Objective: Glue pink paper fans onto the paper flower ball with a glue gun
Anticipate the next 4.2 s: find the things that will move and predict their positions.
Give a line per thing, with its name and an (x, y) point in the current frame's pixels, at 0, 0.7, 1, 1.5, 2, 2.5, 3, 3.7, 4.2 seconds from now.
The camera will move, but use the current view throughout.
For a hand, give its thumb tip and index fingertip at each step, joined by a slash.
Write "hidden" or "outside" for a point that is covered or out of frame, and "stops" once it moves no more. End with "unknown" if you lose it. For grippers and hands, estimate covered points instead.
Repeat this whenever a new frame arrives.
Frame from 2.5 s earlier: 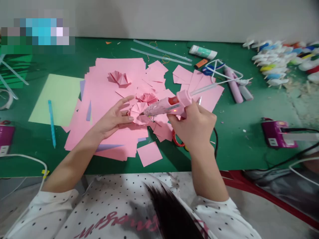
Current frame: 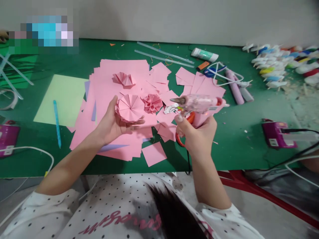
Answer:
pink hot glue gun: hidden (177, 106) (167, 105) (157, 111) (158, 109) (160, 107) (164, 108) (166, 111) (163, 115)
pink paper flower ball: (130, 110) (121, 109) (137, 121) stops
left hand: (116, 92)/(136, 103) (130, 123)/(119, 93) (141, 135)/(137, 102) (141, 134)/(136, 101) (141, 134)/(136, 101) (141, 134)/(137, 101) (141, 134)/(136, 102) (140, 134)/(135, 100) (140, 134)/(135, 98)

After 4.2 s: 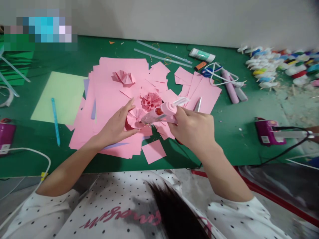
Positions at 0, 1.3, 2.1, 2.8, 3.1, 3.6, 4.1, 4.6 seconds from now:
pink hot glue gun: (162, 113) (154, 111) (161, 116) (184, 95) (178, 99) (175, 104) (183, 103) (192, 102)
right hand: (174, 117)/(171, 114) (167, 114)/(162, 111) (175, 118)/(171, 120) (175, 105)/(195, 101) (169, 110)/(190, 103) (172, 116)/(188, 107) unknown

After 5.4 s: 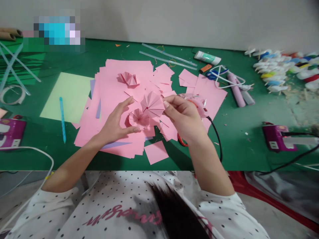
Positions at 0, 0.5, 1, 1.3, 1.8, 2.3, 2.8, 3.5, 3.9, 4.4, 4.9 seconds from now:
pink paper flower ball: (139, 119) (135, 123) (136, 124) (135, 123) (135, 123) (134, 120) (131, 116) (135, 116) (137, 121) (144, 118) (143, 120)
pink folded paper fan: (152, 105) (136, 117) (136, 119) (136, 119) (135, 120) hidden hidden hidden hidden hidden hidden
left hand: (141, 131)/(135, 97) (126, 110)/(134, 102) (135, 117)/(139, 111) (138, 121)/(138, 112) (139, 133)/(141, 108) (137, 129)/(134, 108) (136, 125)/(127, 103) (136, 126)/(130, 109) (139, 132)/(135, 113) (141, 135)/(135, 100) (143, 146)/(134, 96)
right hand: (161, 102)/(159, 107) (146, 125)/(138, 125) (145, 126)/(138, 125) (144, 126)/(137, 125) (144, 129)/(136, 118) (143, 123)/(141, 113) (136, 126)/(141, 110) (139, 124)/(138, 109) (137, 131)/(142, 112) (145, 125)/(151, 102) (142, 127)/(148, 112)

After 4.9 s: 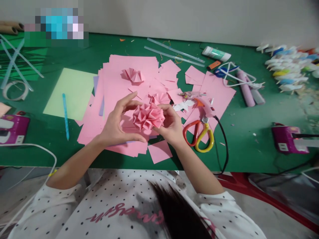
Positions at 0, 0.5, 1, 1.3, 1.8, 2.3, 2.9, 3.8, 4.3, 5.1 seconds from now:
pink paper flower ball: (148, 118) (146, 121) (146, 120) (149, 118) (144, 118) (145, 118) (142, 120) (146, 130) (144, 117) (145, 121)
left hand: (148, 145)/(140, 93) (142, 130)/(142, 98) (143, 127)/(146, 112) (146, 137)/(145, 99) (141, 127)/(145, 106) (147, 132)/(151, 104) (145, 131)/(139, 102) (144, 138)/(149, 136) (143, 126)/(137, 95) (145, 141)/(139, 104)
right hand: (147, 126)/(153, 110) (147, 128)/(146, 110) (147, 126)/(147, 111) (149, 124)/(155, 108) (146, 124)/(148, 107) (147, 122)/(150, 106) (147, 127)/(156, 109) (143, 138)/(150, 128) (146, 123)/(150, 110) (145, 127)/(153, 113)

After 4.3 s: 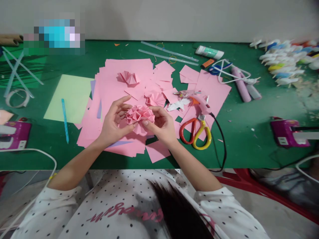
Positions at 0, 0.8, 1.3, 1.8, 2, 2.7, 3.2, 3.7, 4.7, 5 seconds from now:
pink paper flower ball: (140, 118) (140, 121) (143, 117) (141, 116) (141, 118) (133, 129) (135, 115) (145, 113) (148, 109) (136, 107)
left hand: (139, 127)/(131, 97) (142, 141)/(132, 105) (129, 120)/(127, 97) (135, 126)/(139, 106) (135, 127)/(139, 106) (128, 120)/(144, 109) (126, 114)/(134, 102) (131, 115)/(140, 99) (137, 98)/(147, 95) (128, 95)/(142, 97)
right hand: (141, 123)/(145, 111) (141, 128)/(147, 114) (142, 126)/(151, 112) (143, 124)/(147, 113) (144, 126)/(147, 114) (135, 136)/(137, 117) (137, 132)/(144, 103) (147, 128)/(154, 98) (153, 124)/(168, 90) (146, 126)/(143, 101)

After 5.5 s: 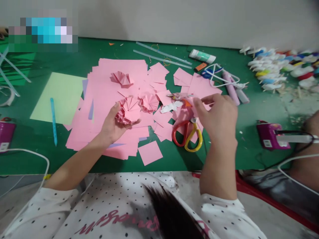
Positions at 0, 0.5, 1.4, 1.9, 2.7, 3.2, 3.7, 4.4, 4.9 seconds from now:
pink hot glue gun: (189, 101) (188, 99) (181, 103) (183, 103) (196, 100) (205, 92) (196, 94) (172, 112) (170, 113)
pink paper flower ball: (128, 111) (128, 112) (135, 127) (134, 126) (135, 127) (138, 126) (131, 112) (134, 115) (134, 115)
left hand: (121, 99)/(130, 100) (122, 100)/(130, 100) (130, 124)/(153, 111) (126, 121)/(149, 106) (126, 123)/(152, 113) (134, 121)/(152, 114) (120, 97)/(134, 102) (129, 101)/(139, 103) (129, 102)/(139, 103)
right hand: (192, 100)/(196, 102) (182, 105)/(192, 106) (179, 108)/(188, 105) (179, 109)/(189, 105) (190, 108)/(199, 106) (192, 105)/(207, 102) (177, 100)/(188, 107) (165, 114)/(164, 105) (167, 114)/(163, 99)

